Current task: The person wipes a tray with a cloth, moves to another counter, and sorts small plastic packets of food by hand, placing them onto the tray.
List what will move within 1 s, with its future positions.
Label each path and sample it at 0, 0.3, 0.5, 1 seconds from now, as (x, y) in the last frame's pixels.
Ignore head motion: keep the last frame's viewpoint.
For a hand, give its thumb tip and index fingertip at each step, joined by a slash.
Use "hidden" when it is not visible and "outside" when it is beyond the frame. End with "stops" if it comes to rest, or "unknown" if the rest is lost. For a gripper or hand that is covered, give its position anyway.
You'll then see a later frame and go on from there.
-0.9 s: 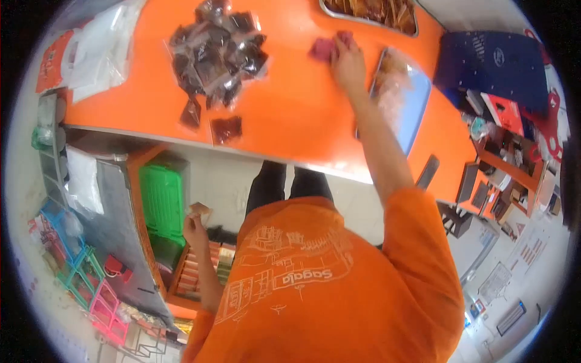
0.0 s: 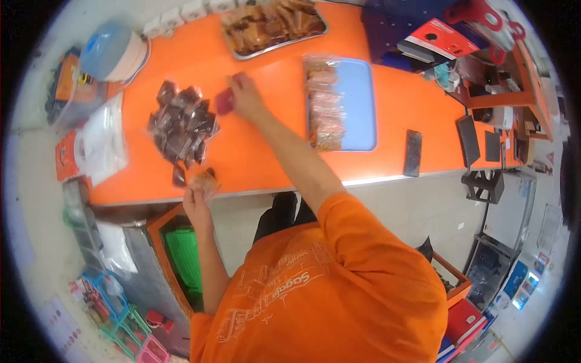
clear packet of light brown food: (203, 183) (291, 159) (336, 115) (328, 66)
left hand: (197, 185)/(203, 184) (282, 159)/(287, 158) (339, 116)/(331, 115) (328, 62)/(322, 46)
right hand: (232, 92)/(240, 71) (292, 170)/(288, 136) (341, 130)/(337, 118) (332, 71)/(328, 65)

